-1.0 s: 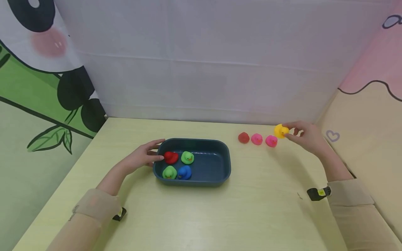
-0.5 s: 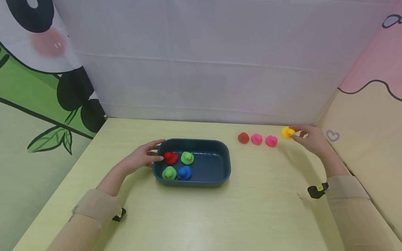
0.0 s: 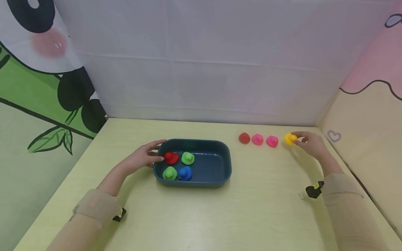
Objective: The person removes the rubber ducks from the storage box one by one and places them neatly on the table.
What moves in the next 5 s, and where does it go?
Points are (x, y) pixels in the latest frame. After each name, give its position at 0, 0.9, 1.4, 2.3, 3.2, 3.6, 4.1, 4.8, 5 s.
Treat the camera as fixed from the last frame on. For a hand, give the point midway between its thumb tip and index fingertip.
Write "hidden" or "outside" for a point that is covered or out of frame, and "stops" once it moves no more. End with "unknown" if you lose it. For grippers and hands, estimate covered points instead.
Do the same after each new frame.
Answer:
right hand: (286, 137) (282, 140) (284, 139) (280, 130) (258, 128) (240, 132) (212, 144) (185, 157) (180, 162)

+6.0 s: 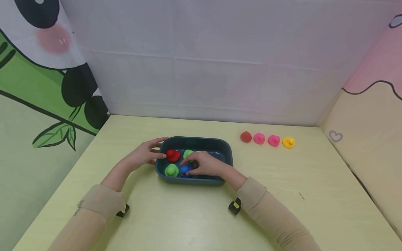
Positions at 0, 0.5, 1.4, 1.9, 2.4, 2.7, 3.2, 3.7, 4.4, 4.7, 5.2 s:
blue rubber duck: (186, 169) (186, 170) (195, 168) (205, 162) (220, 157) (231, 153) (245, 148) (247, 149) stops
right hand: (179, 169) (178, 170) (188, 166) (200, 161) (216, 155) (227, 152) (240, 147) (243, 147) stops

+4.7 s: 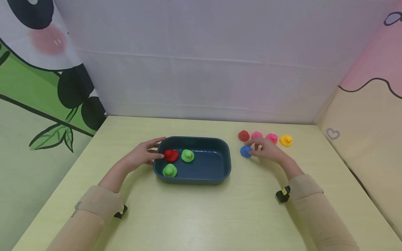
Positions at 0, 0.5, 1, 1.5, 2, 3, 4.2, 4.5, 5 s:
right hand: (241, 149) (240, 149) (240, 148) (238, 144) (227, 142) (196, 145) (182, 154) stops

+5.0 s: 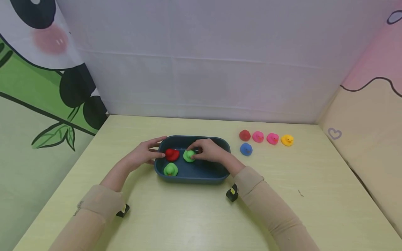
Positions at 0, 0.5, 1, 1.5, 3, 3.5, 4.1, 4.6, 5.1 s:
green rubber duck: (189, 156) (192, 156) (200, 152) (212, 145) (263, 139) (264, 146) (262, 150) stops
right hand: (184, 154) (187, 154) (194, 151) (208, 144) (259, 138) (258, 145) (258, 148) (259, 147) (259, 144)

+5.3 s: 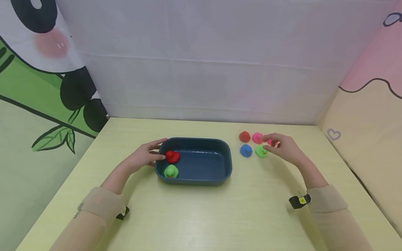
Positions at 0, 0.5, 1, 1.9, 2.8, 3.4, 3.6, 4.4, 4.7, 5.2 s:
right hand: (256, 144) (251, 140) (240, 136) (199, 140) (172, 156) (167, 166) (166, 168) (164, 171) (165, 169) (172, 166)

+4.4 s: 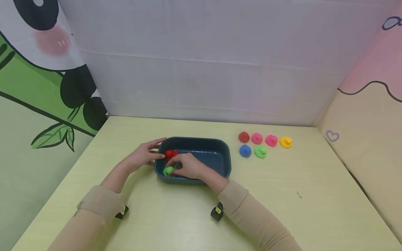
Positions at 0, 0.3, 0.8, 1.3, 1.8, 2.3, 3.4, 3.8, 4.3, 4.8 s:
green rubber duck: (170, 172) (171, 170) (177, 167) (186, 162) (200, 156) (218, 149) (258, 142) (268, 144) (275, 149) (276, 152)
right hand: (163, 170) (165, 168) (171, 165) (181, 161) (195, 154) (215, 148) (256, 141) (265, 144) (271, 148) (273, 152)

